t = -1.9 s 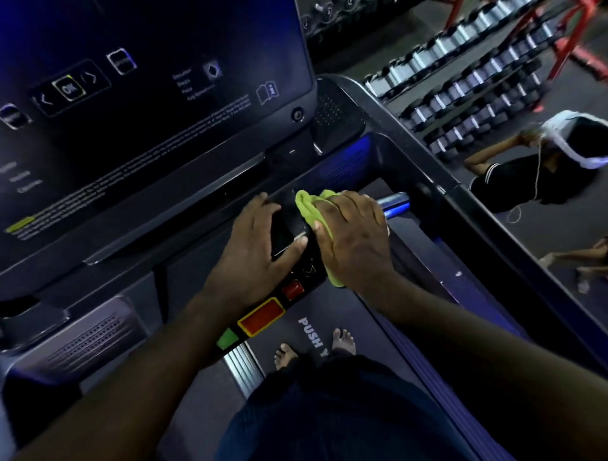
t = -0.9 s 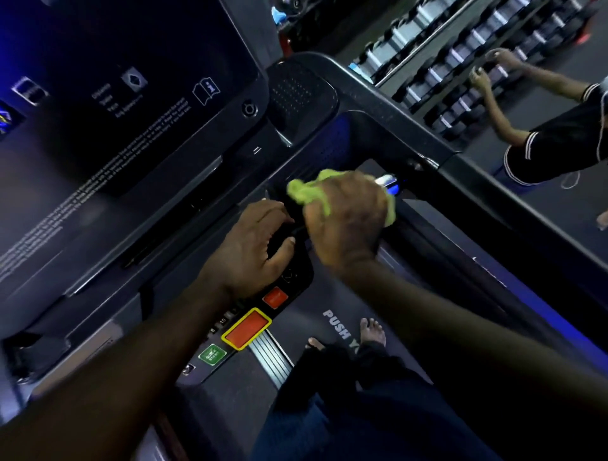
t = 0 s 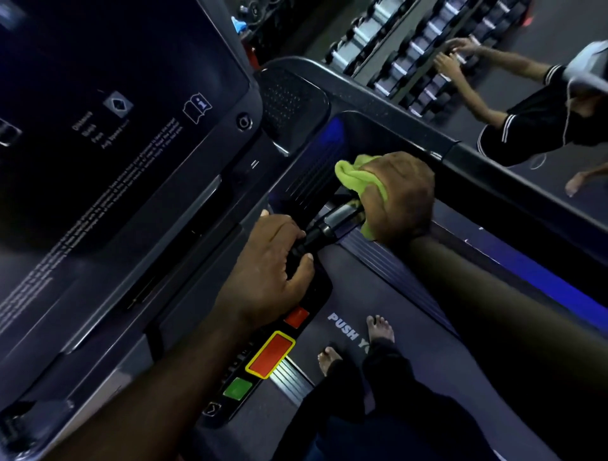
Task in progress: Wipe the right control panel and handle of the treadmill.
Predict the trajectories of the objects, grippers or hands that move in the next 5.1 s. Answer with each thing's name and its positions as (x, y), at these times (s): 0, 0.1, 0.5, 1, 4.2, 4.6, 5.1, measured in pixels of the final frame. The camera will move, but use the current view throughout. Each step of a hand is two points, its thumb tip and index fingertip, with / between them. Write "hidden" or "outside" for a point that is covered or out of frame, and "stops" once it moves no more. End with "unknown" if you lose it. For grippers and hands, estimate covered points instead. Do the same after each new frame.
lime green and gray cleaning cloth: (366, 191) (369, 190) (374, 198) (328, 209) (376, 250) (393, 197) (390, 183)
left hand: (308, 256)/(302, 240) (308, 256)/(303, 241) (315, 257)/(302, 243) (287, 244)/(278, 234) (314, 246)/(308, 226) (316, 246)/(312, 217) (373, 212)/(356, 196)

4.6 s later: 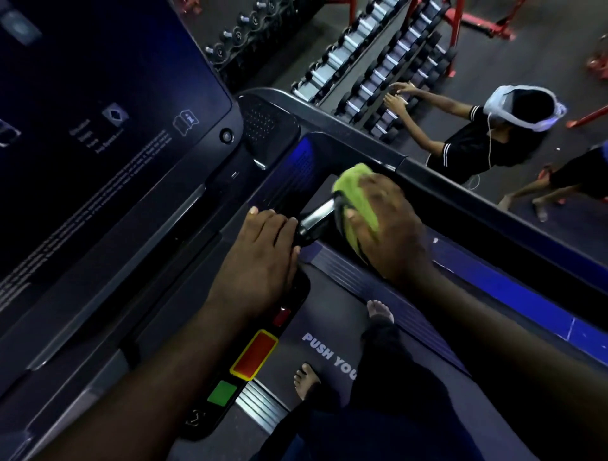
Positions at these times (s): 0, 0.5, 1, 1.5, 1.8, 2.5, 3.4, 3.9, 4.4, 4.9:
lime green and gray cleaning cloth: (357, 202) (354, 191) (374, 141) (296, 95) (332, 115) (339, 113) (373, 134) (281, 85) (325, 105) (303, 109)
left hand: (294, 247)/(288, 221) (341, 217)/(325, 205) (366, 199)/(333, 201) (369, 193)/(332, 198) (359, 176)/(328, 188) (356, 183)/(325, 192) (357, 184)/(327, 187) (351, 184)/(318, 163) (346, 181)/(318, 185) (349, 184)/(321, 187)
right hand: (353, 213)/(363, 179) (343, 180)/(338, 162) (369, 163)/(350, 133) (291, 105)/(276, 78) (324, 132)/(305, 104) (331, 136)/(307, 107) (364, 132)/(349, 106) (272, 92)/(251, 75) (317, 126)/(298, 104) (276, 79)/(271, 96)

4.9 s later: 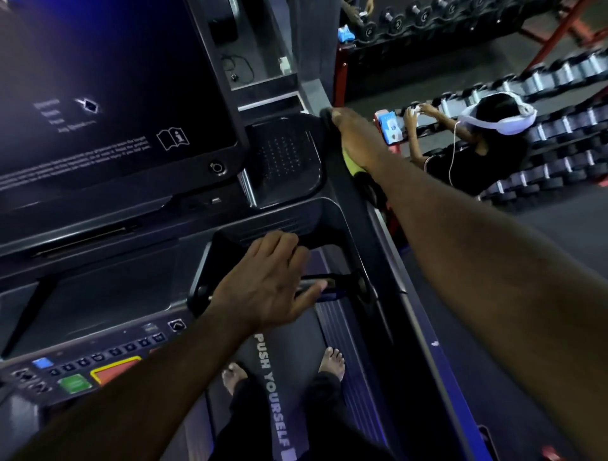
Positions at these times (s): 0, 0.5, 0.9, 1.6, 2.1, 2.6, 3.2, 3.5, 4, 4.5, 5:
lime green and gray cleaning cloth: (353, 162) (392, 273) (395, 274) (344, 165) (288, 226) (263, 241) (330, 221) (284, 230) (351, 236) (323, 267) (283, 189)
left hand: (319, 282)/(295, 262) (325, 293)/(299, 276) (326, 308)/(307, 281) (325, 300)/(296, 278) (216, 313)/(183, 245) (219, 318)/(188, 242) (213, 312)/(215, 249) (244, 324)/(230, 287) (239, 320)/(228, 291) (241, 323)/(243, 268) (244, 313)/(245, 235)
right hand: (339, 120)/(334, 128) (384, 252)/(398, 220) (361, 273)/(381, 234) (323, 185)/(327, 138) (287, 234)/(253, 228) (267, 259)/(250, 268) (335, 255)/(327, 255) (287, 258)/(277, 264) (311, 239)/(317, 234) (315, 271)/(305, 240) (264, 155)/(272, 113)

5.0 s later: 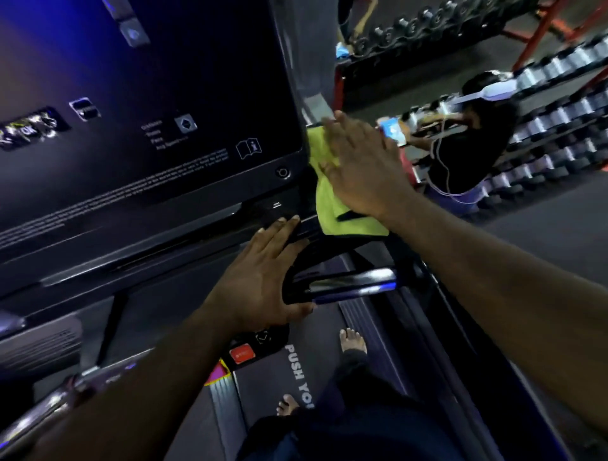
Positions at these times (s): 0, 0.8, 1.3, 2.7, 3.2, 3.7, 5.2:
lime green and gray cleaning cloth: (337, 188) (324, 193) (338, 191) (328, 147) (338, 153) (326, 152) (379, 162)
left hand: (316, 305)/(305, 234) (316, 299)/(296, 236) (319, 299)/(302, 238) (318, 300)/(306, 242) (316, 301)/(305, 237) (318, 301)/(300, 238) (345, 237)/(317, 177)
right hand: (321, 159)/(323, 121) (302, 187)/(290, 152) (324, 186)/(305, 159) (308, 117)/(294, 105) (321, 122)/(324, 99) (310, 120)/(302, 105) (368, 159)/(372, 132)

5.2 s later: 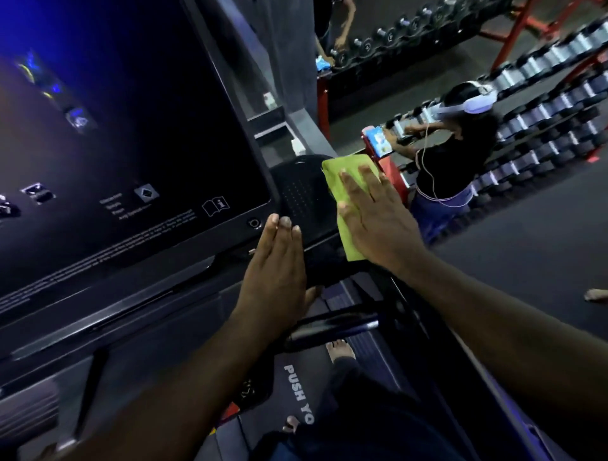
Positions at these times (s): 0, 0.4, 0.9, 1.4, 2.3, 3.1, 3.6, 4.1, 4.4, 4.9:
lime green and gray cleaning cloth: (353, 200) (286, 173) (310, 174) (305, 207) (331, 164) (363, 252) (305, 334) (283, 345) (314, 330) (295, 341)
left hand: (324, 279)/(292, 220) (324, 282)/(293, 226) (300, 289)/(287, 262) (318, 343)/(295, 307) (330, 347)/(303, 308) (307, 353)/(299, 310) (260, 400)/(211, 319) (261, 414)/(211, 319) (266, 399)/(211, 314) (218, 444)/(171, 373)
right hand: (342, 199)/(344, 169) (264, 177)/(255, 160) (302, 193)/(290, 163) (288, 235)/(278, 201) (276, 184)/(273, 152) (370, 306)/(347, 258) (314, 361)/(292, 307) (287, 385)/(270, 322) (312, 370)/(297, 301) (287, 368)/(270, 305)

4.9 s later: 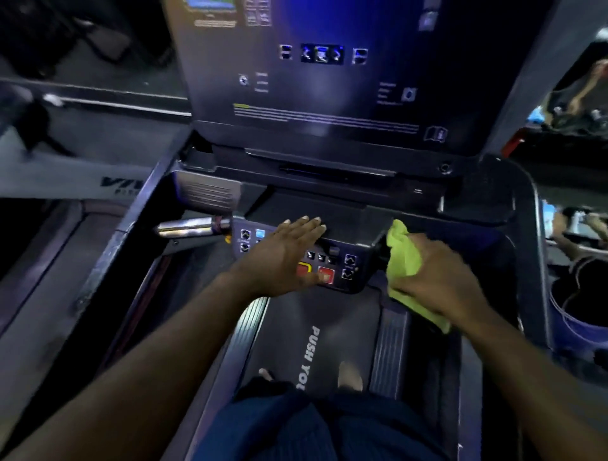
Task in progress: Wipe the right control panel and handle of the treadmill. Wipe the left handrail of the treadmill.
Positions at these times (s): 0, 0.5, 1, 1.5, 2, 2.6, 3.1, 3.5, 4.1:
lime green and gray cleaning cloth: (407, 271) (238, 236) (63, 246) outside outside outside outside outside outside
left hand: (328, 279)/(319, 224) (186, 264)/(180, 240) (30, 258)/(50, 248) outside outside outside outside outside outside
right hand: (389, 282)/(406, 235) (220, 259)/(221, 205) (54, 214)/(45, 215) outside outside outside outside outside outside

